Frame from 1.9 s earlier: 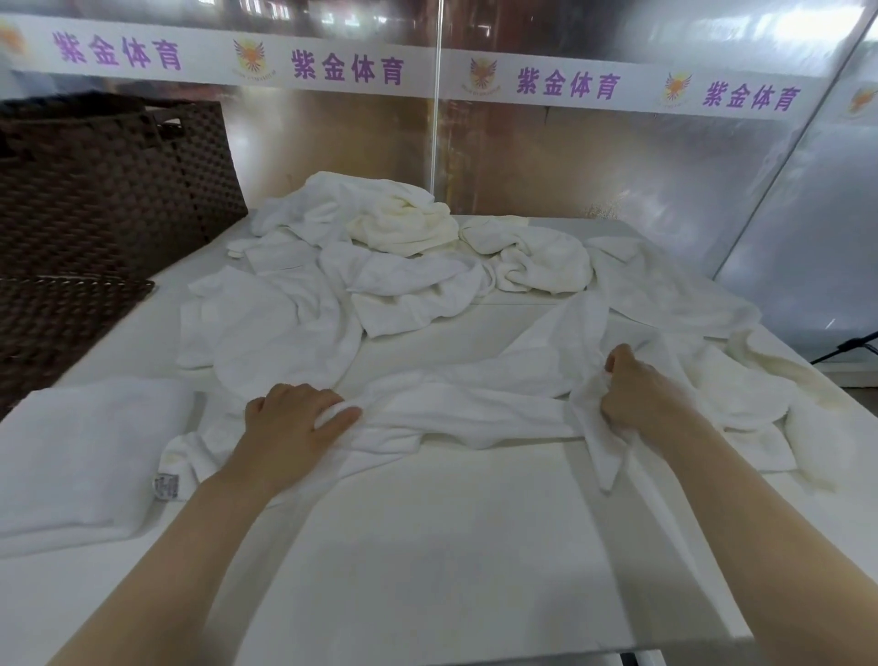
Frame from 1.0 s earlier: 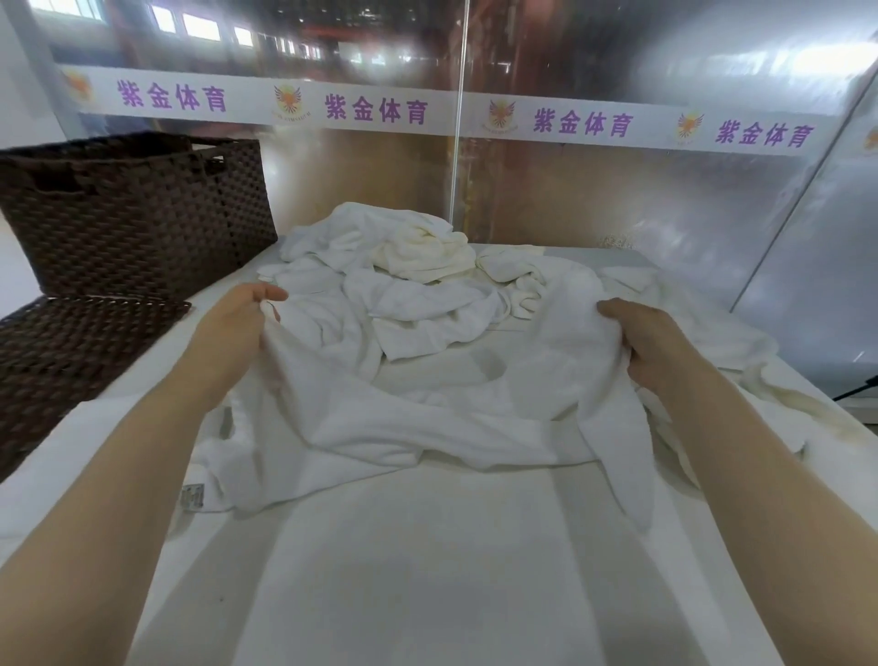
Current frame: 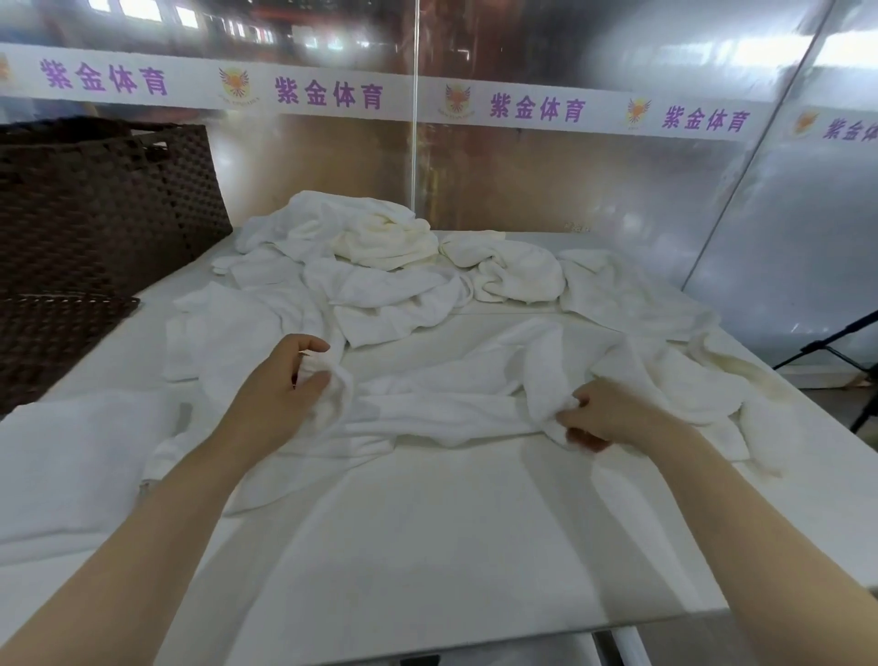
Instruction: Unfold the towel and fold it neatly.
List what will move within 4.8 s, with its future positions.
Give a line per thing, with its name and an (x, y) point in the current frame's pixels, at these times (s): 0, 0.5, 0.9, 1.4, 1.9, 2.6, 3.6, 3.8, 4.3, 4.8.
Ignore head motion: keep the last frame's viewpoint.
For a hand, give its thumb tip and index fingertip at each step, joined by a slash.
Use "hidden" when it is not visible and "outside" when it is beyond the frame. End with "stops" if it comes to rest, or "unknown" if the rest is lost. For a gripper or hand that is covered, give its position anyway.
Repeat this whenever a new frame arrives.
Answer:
white towel with label: (418, 409) (410, 396) (369, 419) (359, 431) (348, 406) (361, 415) (359, 417) (357, 397) (363, 371) (371, 332)
left hand: (325, 369)/(327, 351) (337, 317)/(356, 324) (350, 338)/(347, 336) (352, 347)/(339, 341) (304, 294)/(304, 300) (286, 298)/(292, 307) (244, 316)/(238, 341) (205, 287)/(205, 312) (137, 176)/(164, 204) (132, 157)/(145, 168)
right hand: (563, 416)/(576, 429) (512, 232)/(506, 235) (378, 317)/(374, 320) (368, 349)/(357, 351) (473, 391)/(469, 393) (458, 395)/(453, 403) (489, 420)/(487, 417) (506, 366)/(504, 363) (515, 288)/(552, 307) (575, 187)/(572, 213)

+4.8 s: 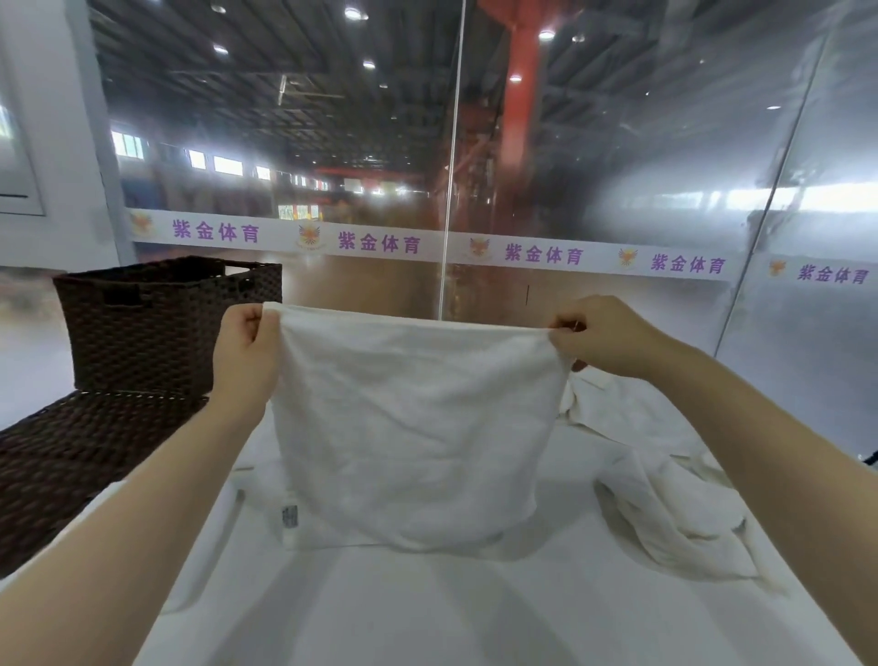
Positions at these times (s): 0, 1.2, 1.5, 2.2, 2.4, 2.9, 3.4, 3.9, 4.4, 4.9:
white towel with label: (412, 428) (469, 390) (478, 441) (473, 566) (474, 572) (494, 580) (478, 577) (488, 569) (479, 564) (476, 576)
left hand: (270, 306)/(274, 312) (357, 300)/(361, 303) (361, 422)/(362, 426) (332, 646)/(328, 647) (344, 625)/(335, 650) (485, 537)/(490, 524) (539, 570)/(544, 521) (423, 443)/(428, 440) (398, 450)/(393, 449) (390, 459)/(387, 455)
right hand: (558, 332)/(555, 350) (593, 319)/(584, 315) (608, 455)/(603, 454) outside outside (584, 490)/(581, 481) (566, 465)/(564, 473) (559, 459)/(554, 463) (564, 463)/(565, 460) (564, 468)/(557, 458)

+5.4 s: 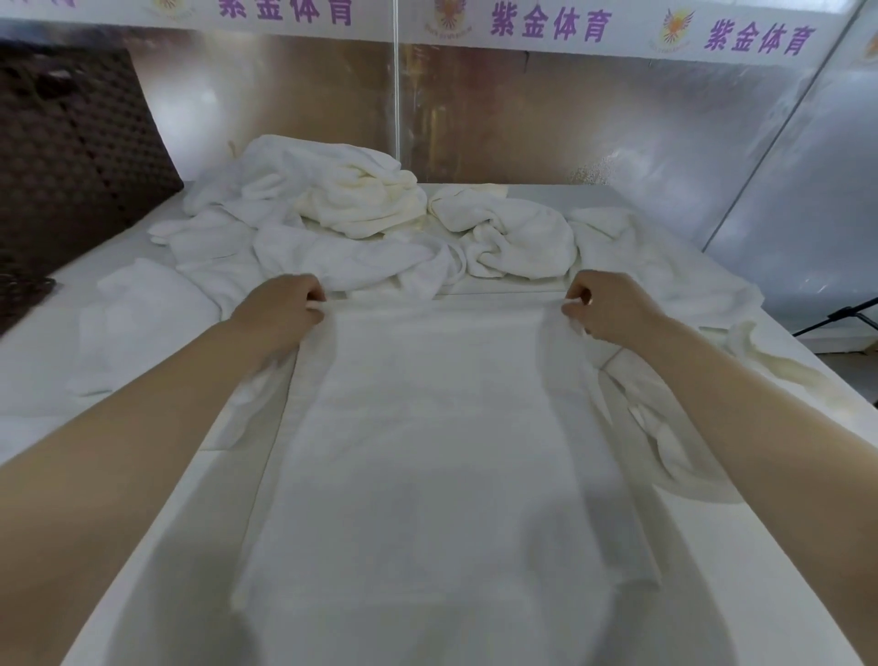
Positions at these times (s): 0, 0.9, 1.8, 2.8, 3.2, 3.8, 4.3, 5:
white towel with label: (446, 446) (447, 465) (443, 485) (439, 466) (445, 469) (446, 468) (425, 463) (400, 460)
left hand: (318, 309)/(318, 305) (266, 455)/(272, 456) (241, 558)/(256, 539) (501, 471)/(485, 406) (463, 444)/(447, 384) (365, 420)/(350, 365) (624, 573)/(632, 530) (574, 490)/(555, 480)
right hand: (569, 303)/(576, 308) (616, 465)/(629, 471) (628, 560)/(646, 570) (591, 406)/(587, 387) (491, 442)/(497, 395) (583, 411)/(583, 382) (581, 415)/(589, 409) (546, 354)/(550, 348)

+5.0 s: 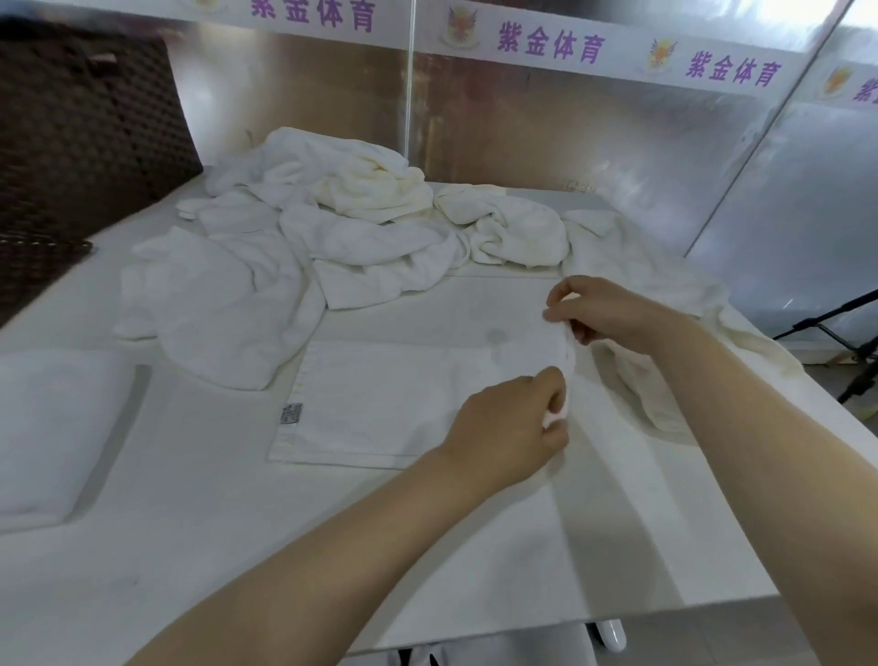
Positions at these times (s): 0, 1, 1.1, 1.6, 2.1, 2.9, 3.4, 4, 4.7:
white towel with label: (418, 398) (349, 390) (347, 391) (339, 411) (335, 407) (350, 397) (364, 401) (362, 402) (363, 468)
left hand: (567, 415)/(552, 406) (275, 411)/(265, 410) (271, 414)/(260, 415) (261, 422)/(259, 380) (315, 379)/(314, 342) (309, 383)/(309, 347) (334, 372)/(328, 331) (340, 343)/(338, 360) (317, 430)/(320, 412)
right hand: (544, 317)/(548, 313) (307, 317)/(305, 318) (303, 321)/(309, 324) (301, 334)/(299, 334) (324, 358)/(330, 322) (408, 436)/(398, 397) (393, 346)/(399, 339) (401, 352)/(415, 329) (410, 414)/(408, 392)

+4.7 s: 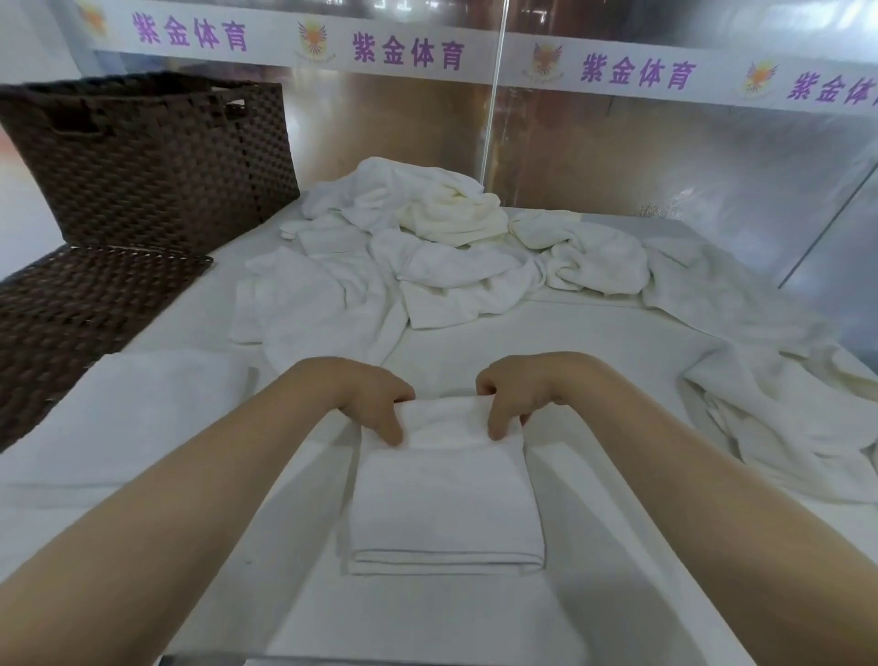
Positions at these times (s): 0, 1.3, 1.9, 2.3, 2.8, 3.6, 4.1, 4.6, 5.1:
white towel with label: (446, 483) (144, 385) (134, 399) (136, 412) (156, 402) (130, 402) stops
white towel: (318, 305) (318, 305) (318, 305) (318, 305) (318, 305) (360, 329) (428, 348) (418, 353) (424, 366)
left hand: (402, 442)/(405, 424) (26, 462)/(93, 398) outside/(68, 413) (103, 356)/(135, 341) (126, 379)/(135, 355) (376, 386)/(345, 335) (401, 395)/(397, 371) (371, 376)/(368, 355) (365, 372)/(360, 317)
right hand: (490, 435)/(489, 413) (178, 432)/(155, 395) (202, 464)/(151, 434) (166, 375)/(160, 339) (216, 382)/(216, 342) (431, 389)/(440, 377) (576, 374)/(564, 362) (494, 327)/(492, 323) (511, 350)/(485, 340)

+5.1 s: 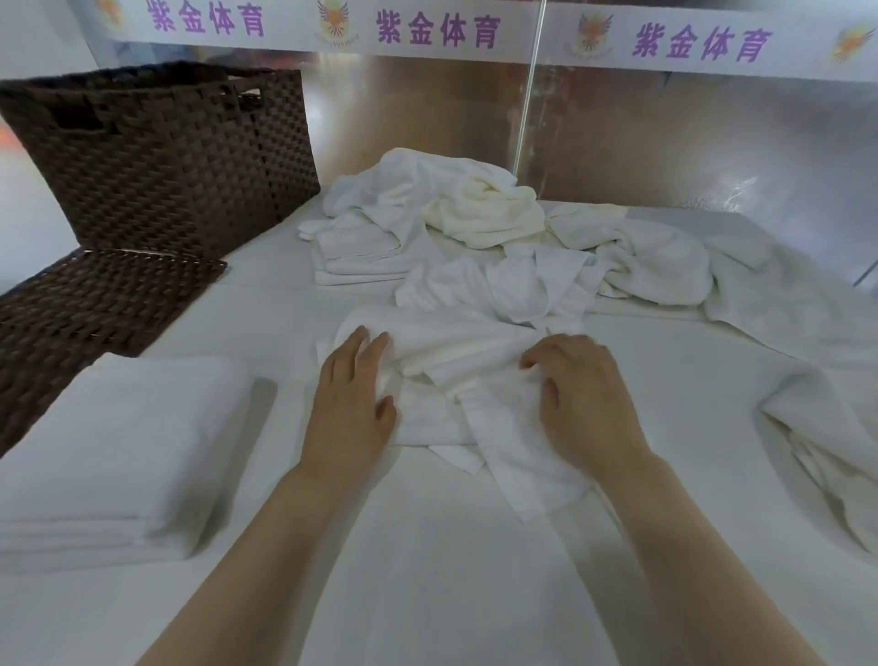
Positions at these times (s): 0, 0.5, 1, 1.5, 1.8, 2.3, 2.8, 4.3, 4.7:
white towel: (453, 391) (478, 389) (487, 399) (437, 378) (432, 380) (438, 381) (489, 395) (466, 392) (458, 385)
left hand: (385, 400)/(380, 338) (370, 353)/(373, 341) (478, 438)/(479, 383) (342, 377)/(342, 371) (486, 468)/(463, 393) (377, 407)/(390, 402) (403, 396)/(406, 374) (450, 422)/(440, 396) (395, 447)/(433, 390)
right hand: (557, 382)/(525, 369) (498, 420)/(488, 390) (484, 406)/(468, 383) (535, 440)/(514, 402) (539, 430)/(514, 405) (577, 414)/(565, 391) (625, 369)/(617, 386) (538, 454)/(564, 473) (484, 482)/(467, 460)

